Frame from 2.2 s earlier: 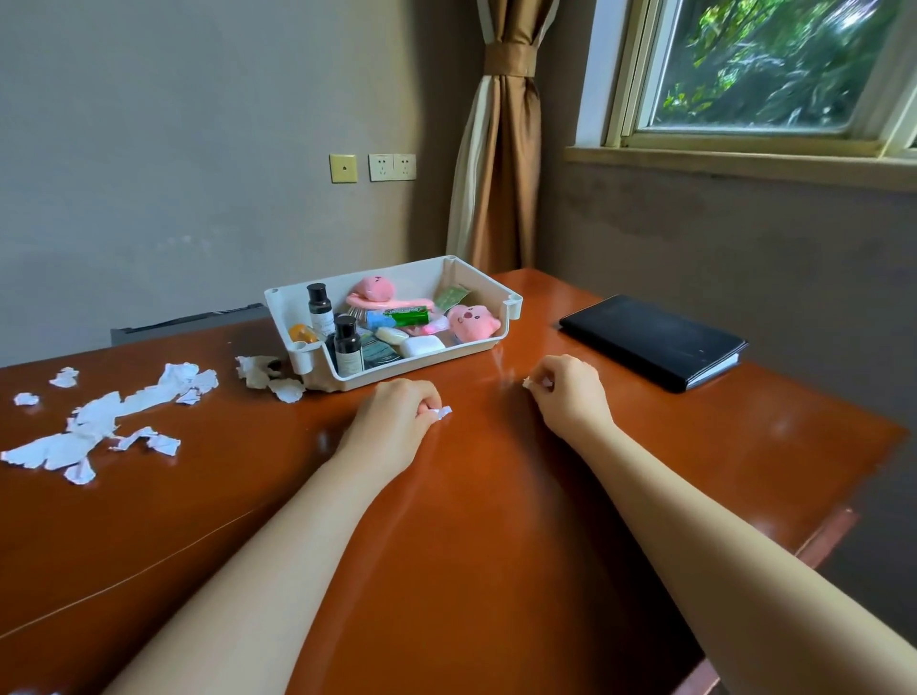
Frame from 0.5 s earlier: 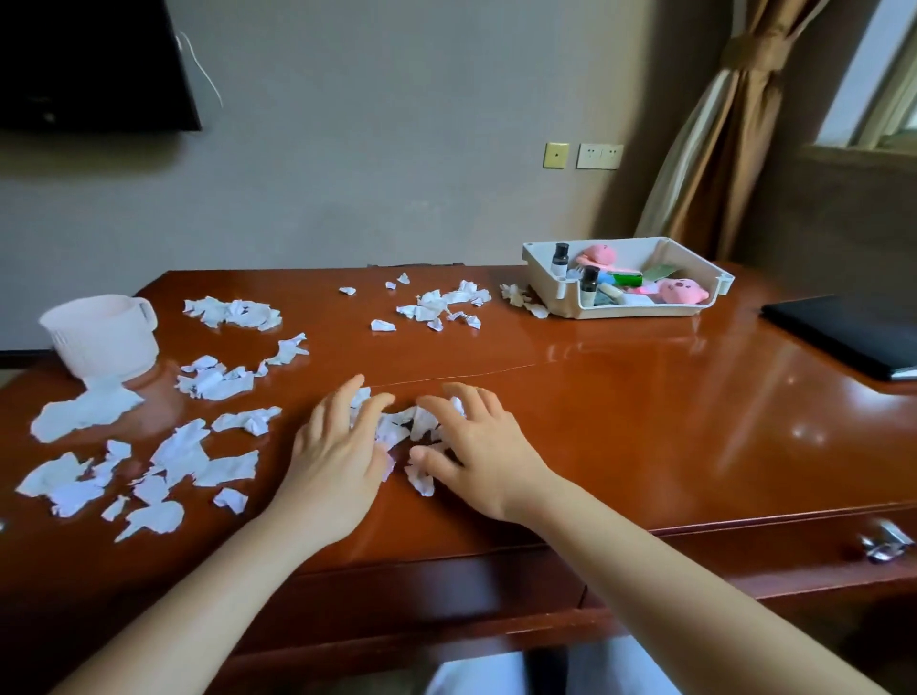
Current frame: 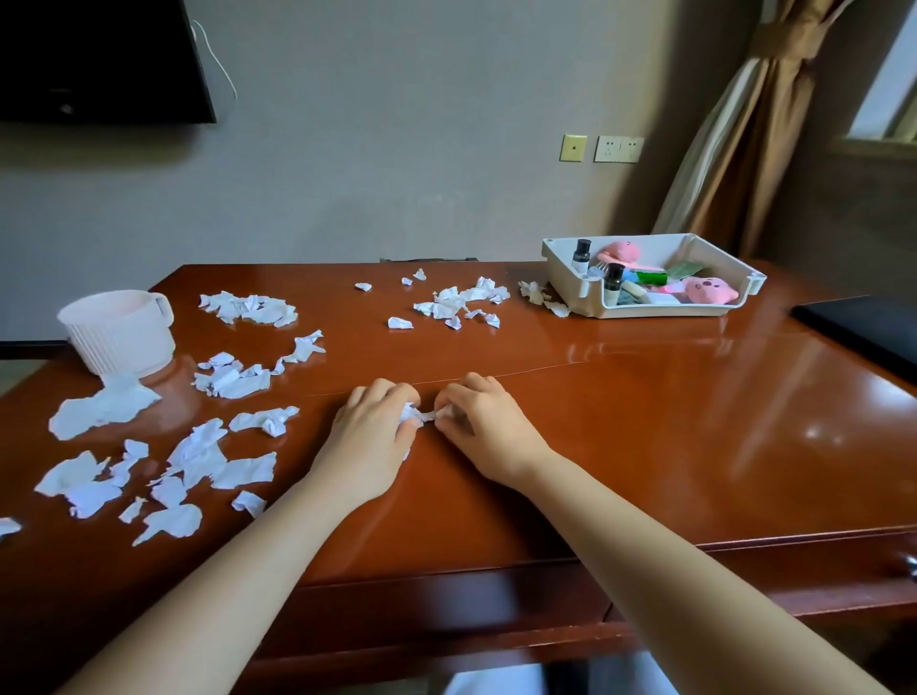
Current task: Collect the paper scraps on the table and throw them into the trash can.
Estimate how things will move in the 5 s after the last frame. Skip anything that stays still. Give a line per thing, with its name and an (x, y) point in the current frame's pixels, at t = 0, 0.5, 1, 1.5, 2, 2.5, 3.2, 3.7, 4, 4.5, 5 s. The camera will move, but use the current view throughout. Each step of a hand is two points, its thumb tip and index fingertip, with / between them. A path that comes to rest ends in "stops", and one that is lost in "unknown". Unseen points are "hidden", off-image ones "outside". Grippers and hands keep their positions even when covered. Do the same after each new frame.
white paper scraps: (410, 417) (403, 406) (399, 417) (430, 404) (470, 388) (643, 544) outside hidden hidden hidden hidden
white paper scraps: (438, 414) (445, 416) (446, 407) (448, 423) (526, 395) (882, 476) outside outside hidden hidden hidden
left hand: (412, 407)/(419, 390) (409, 393)/(408, 387) (397, 401)/(404, 390) (409, 384)/(408, 403) (505, 356)/(503, 393) (815, 431)/(811, 488) (855, 660)/(875, 681) outside outside outside (738, 457)/(754, 449)
right hand: (440, 412)/(436, 409) (450, 399)/(447, 407) (455, 399)/(435, 383) (432, 419)/(436, 415) (509, 388)/(511, 405) (825, 457)/(852, 496) (892, 694)/outside outside outside outside (781, 470)/(766, 468)

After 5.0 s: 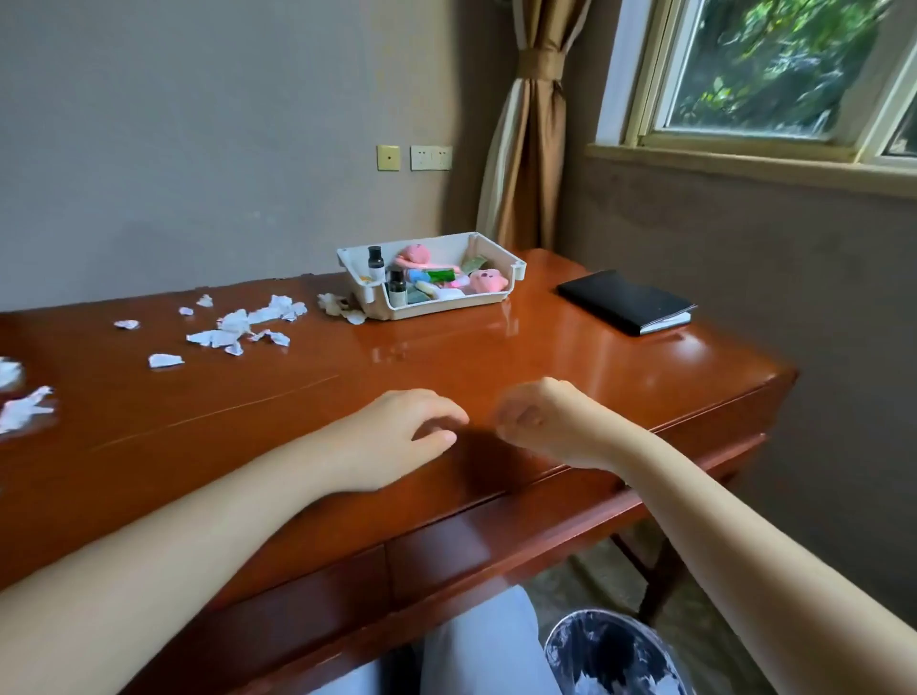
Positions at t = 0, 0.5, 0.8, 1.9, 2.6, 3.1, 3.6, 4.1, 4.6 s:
white paper scraps: (231, 327) (231, 327) (231, 327) (244, 325) (244, 333) (247, 336) (246, 328) (277, 296) (413, 319)
white paper scraps: (334, 305) (334, 305) (334, 305) hidden hidden (281, 327) (294, 316) (349, 295) (481, 307)
left hand: (456, 426)/(477, 415) (213, 376)/(196, 349) (238, 346)/(182, 323) (221, 326)/(232, 319) (228, 324)/(228, 317) (235, 330)/(242, 326) (225, 324)/(234, 323) (266, 290)/(271, 298) (413, 306)/(414, 309)
right hand: (500, 428)/(492, 428) (345, 390)/(350, 375) (300, 348)/(319, 319) (262, 317)/(262, 319) (260, 337)/(264, 335) (253, 326)/(251, 324) (269, 313)/(274, 313) (323, 279)/(325, 273) (454, 293)/(460, 299)

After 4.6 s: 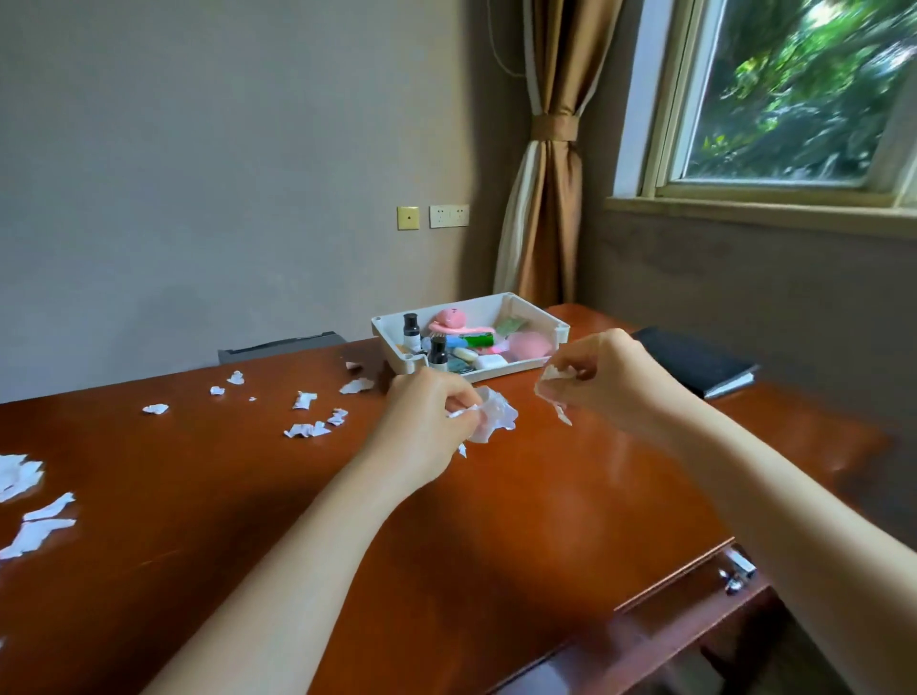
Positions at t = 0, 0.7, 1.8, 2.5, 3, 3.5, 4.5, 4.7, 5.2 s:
white paper scraps: (490, 414) (816, 648) outside hidden hidden hidden hidden hidden hidden
white paper scraps: (553, 390) (861, 622) hidden hidden hidden hidden hidden hidden hidden
small white paper scraps: (308, 428) (308, 428) (308, 428) (308, 428) (308, 428) (308, 428) (314, 402) (316, 402) (311, 396)
small white paper scraps: (357, 385) (357, 385) (357, 385) (357, 385) (357, 385) (357, 385) (346, 389) (356, 393) (337, 394)
left hand: (489, 399)/(487, 400) (802, 621)/(792, 633) outside (803, 686)/(804, 671) (546, 506)/(555, 482) (302, 447)/(294, 411) (309, 400)/(306, 377) (324, 399)/(319, 376) (305, 386)/(315, 389)
right hand: (533, 383)/(540, 389) (819, 609)/(843, 632) outside (787, 658)/(760, 643) (591, 517)/(576, 514) (390, 463)/(402, 456) (347, 398)/(346, 400) (346, 394)/(349, 387) (341, 386)/(342, 389)

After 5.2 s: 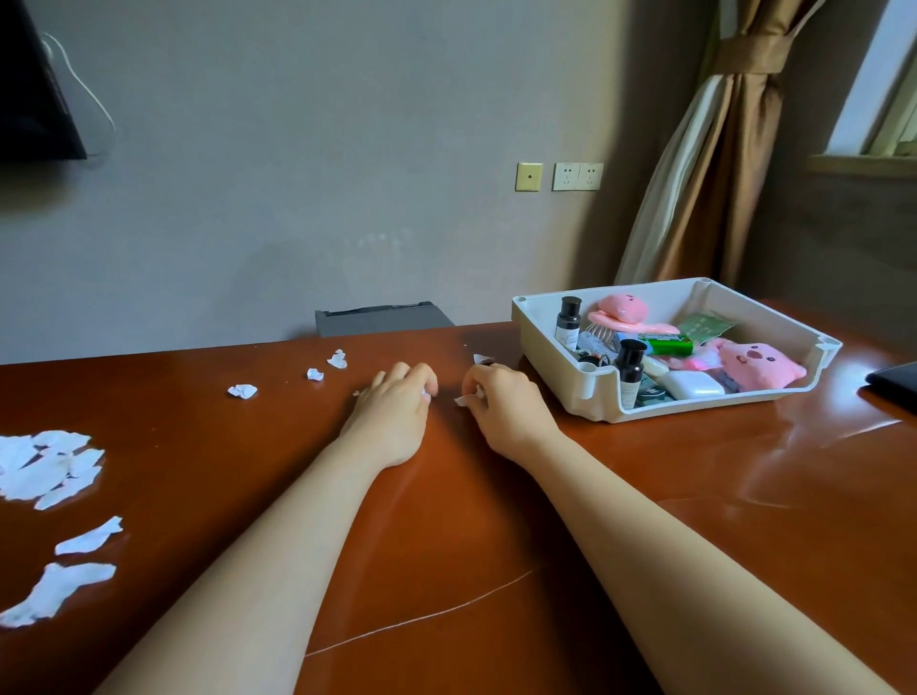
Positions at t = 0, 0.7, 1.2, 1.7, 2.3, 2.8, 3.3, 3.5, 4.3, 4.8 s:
small white paper scraps: (426, 396) (370, 382) hidden hidden hidden hidden hidden hidden hidden hidden
small white paper scraps: (463, 400) (462, 383) (461, 373) (469, 373) hidden hidden (869, 498) outside hidden hidden
left hand: (422, 383)/(432, 387) (390, 372)/(356, 336) (356, 356)/(366, 364) (371, 341)/(380, 358) (355, 332)/(375, 363) (388, 356)/(413, 384) (728, 404)/(787, 489) outside outside outside
right hand: (470, 389)/(468, 393) (460, 376)/(464, 349) (461, 364)/(458, 372) (454, 364)/(461, 379) (415, 396)/(421, 396) (484, 370)/(483, 386) (856, 477)/(855, 502) outside outside outside

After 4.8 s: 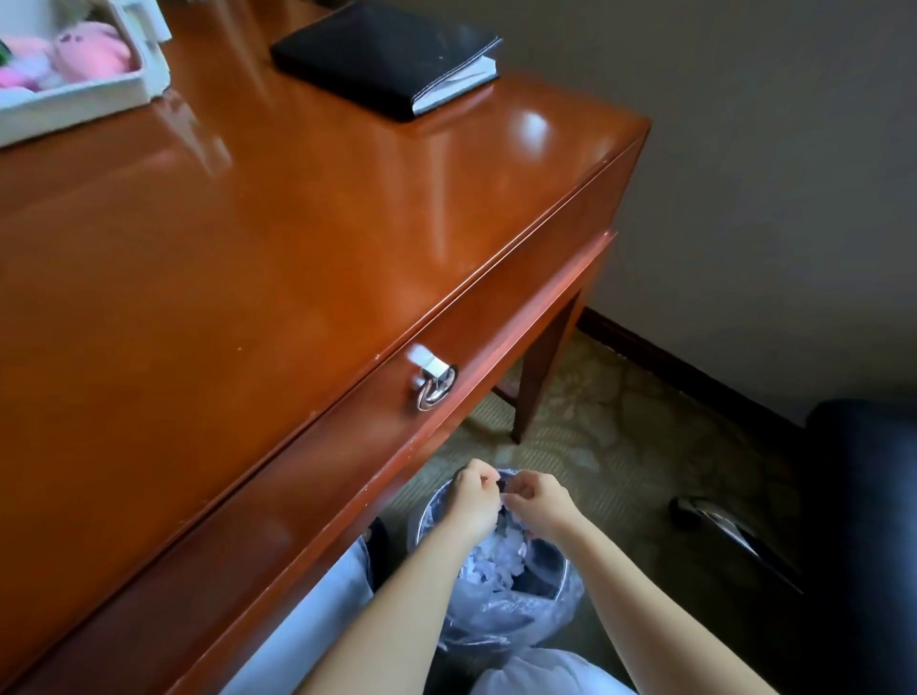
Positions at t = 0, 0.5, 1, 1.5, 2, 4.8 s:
left hand: (484, 474)/(500, 475) (506, 493)/(510, 497) (485, 532)/(493, 510) unknown
right hand: (513, 497)/(503, 496) (541, 490)/(524, 493) (511, 429)/(493, 441) outside unknown

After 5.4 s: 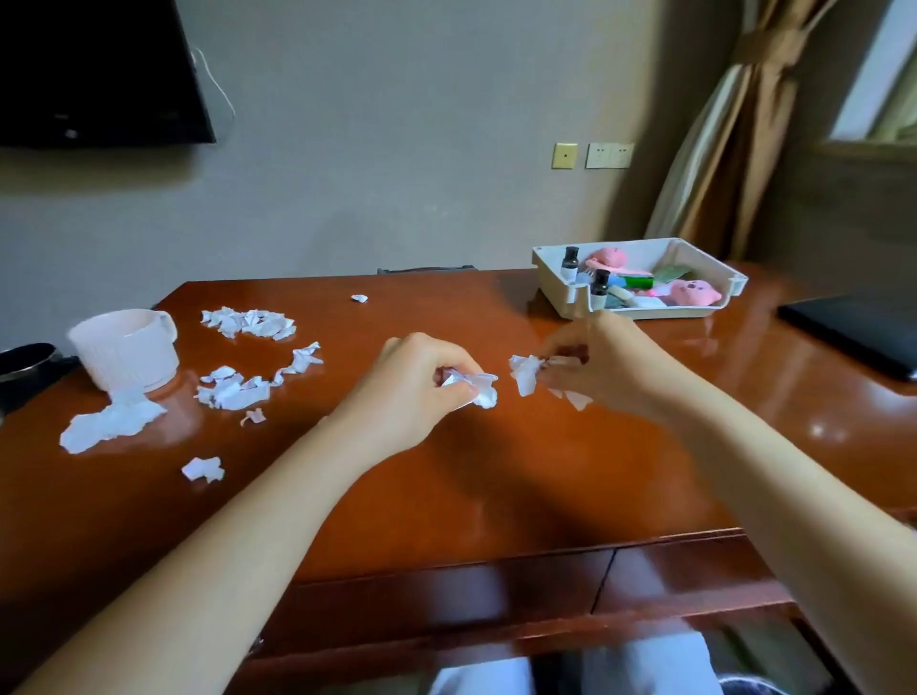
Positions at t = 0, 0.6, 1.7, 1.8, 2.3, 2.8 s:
white paper scraps: (474, 387) (885, 614) hidden hidden hidden hidden
white paper scraps: (536, 375) outside hidden hidden hidden hidden
left hand: (476, 375)/(488, 374) (866, 595)/(876, 599) outside outside outside/(907, 688) (712, 523)/(722, 502)
right hand: (530, 369)/(532, 368) (908, 597)/(903, 611) outside outside outside/(897, 643) (746, 506)/(730, 494)

